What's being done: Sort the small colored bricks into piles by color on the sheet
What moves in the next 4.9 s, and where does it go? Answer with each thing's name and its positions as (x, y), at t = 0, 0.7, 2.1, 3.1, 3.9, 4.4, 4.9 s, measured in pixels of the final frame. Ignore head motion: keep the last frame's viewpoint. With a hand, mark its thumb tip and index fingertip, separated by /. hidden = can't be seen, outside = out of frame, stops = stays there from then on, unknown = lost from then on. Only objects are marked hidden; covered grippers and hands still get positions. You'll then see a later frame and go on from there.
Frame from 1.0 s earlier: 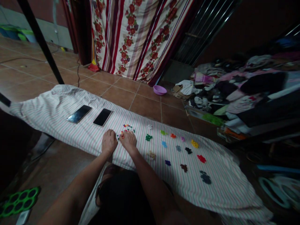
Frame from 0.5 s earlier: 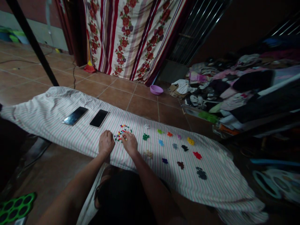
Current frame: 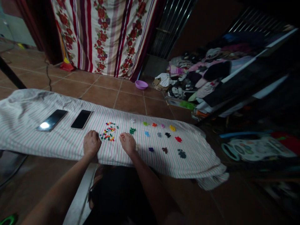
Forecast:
small brown brick: (120, 136) (160, 144) hidden hidden hidden hidden hidden
left hand: (97, 136)/(98, 136) (97, 136)/(98, 136) (97, 136)/(98, 135) (97, 136)/(98, 135) (96, 136)/(96, 134) (96, 135)/(95, 131) (99, 134)/(95, 129)
right hand: (121, 137)/(120, 137) (162, 146)/(159, 144) (164, 150)/(160, 147) (157, 150)/(155, 148) (140, 151)/(136, 150) (128, 148)/(125, 148) (112, 141)/(108, 137)

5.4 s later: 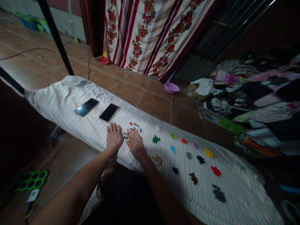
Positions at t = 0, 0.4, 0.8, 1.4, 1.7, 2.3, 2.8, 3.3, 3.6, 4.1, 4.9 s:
small dark gray brick: hidden hidden hidden (136, 123) (139, 123) (151, 136) (175, 153) (197, 178) (213, 193) (223, 200) hidden
right hand: (127, 141)/(125, 134) (129, 138)/(128, 132) (137, 128)/(133, 125) (138, 124)/(135, 124) (140, 124)/(137, 124) (153, 137)/(150, 136) (176, 157)/(173, 153) (201, 183)/(198, 179) (217, 199)/(213, 193) (224, 207)/(220, 198) (222, 203)/(216, 196)

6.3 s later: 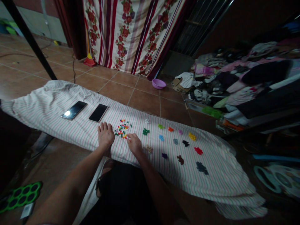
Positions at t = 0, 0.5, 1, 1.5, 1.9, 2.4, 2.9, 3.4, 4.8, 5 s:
small white brick: (127, 136) (128, 136) (133, 133) (144, 126) (149, 123) (150, 121) (150, 122) hidden hidden hidden
right hand: (129, 140)/(126, 136) (129, 139)/(127, 138) (135, 136)/(132, 134) (146, 129)/(143, 127) (151, 125)/(149, 124) (152, 122)/(150, 121) (152, 124)/(149, 121) (146, 124)/(142, 122) (128, 137)/(126, 137) (130, 137)/(129, 136)

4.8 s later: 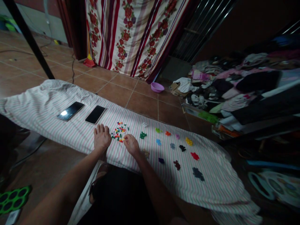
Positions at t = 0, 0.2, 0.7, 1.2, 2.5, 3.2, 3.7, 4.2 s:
small yellow brick: (124, 139) (126, 138) (139, 139) (170, 143) (193, 145) hidden hidden hidden
right hand: (125, 141)/(123, 140) (127, 140)/(125, 139) (139, 140)/(138, 140) (170, 145)/(169, 144) (196, 148)/(193, 146) (195, 145)/(192, 143) (170, 138)/(166, 136) (132, 141)/(129, 139)

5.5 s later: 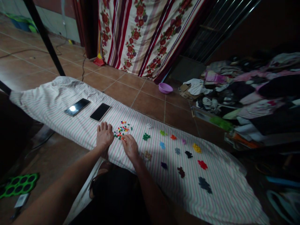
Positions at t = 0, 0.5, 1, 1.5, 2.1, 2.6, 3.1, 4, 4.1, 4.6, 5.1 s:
small orange brick: (122, 137) (128, 138) (140, 140) (161, 142) (177, 137) (176, 136) (176, 136) hidden hidden hidden hidden
right hand: (123, 139)/(120, 137) (130, 139)/(127, 138) (141, 142)/(138, 139) (162, 145)/(160, 143) (179, 138)/(175, 137) (177, 137)/(173, 136) (178, 139)/(173, 136) (143, 137)/(140, 136) (137, 138)/(135, 137) (124, 141)/(124, 140) (126, 142)/(125, 141)

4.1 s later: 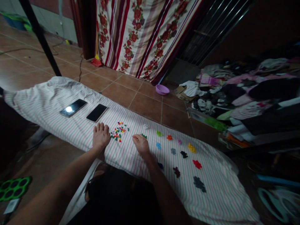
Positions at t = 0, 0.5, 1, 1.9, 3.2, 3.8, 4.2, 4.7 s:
small red brick: hidden (120, 140) (121, 141) (146, 142) (195, 162) hidden hidden hidden
right hand: (134, 138)/(131, 138) (120, 142)/(120, 141) (123, 143)/(122, 142) (148, 147)/(145, 143) (197, 163)/(192, 161) (195, 163)/(190, 158) (178, 155)/(174, 152) (141, 146)/(136, 144)

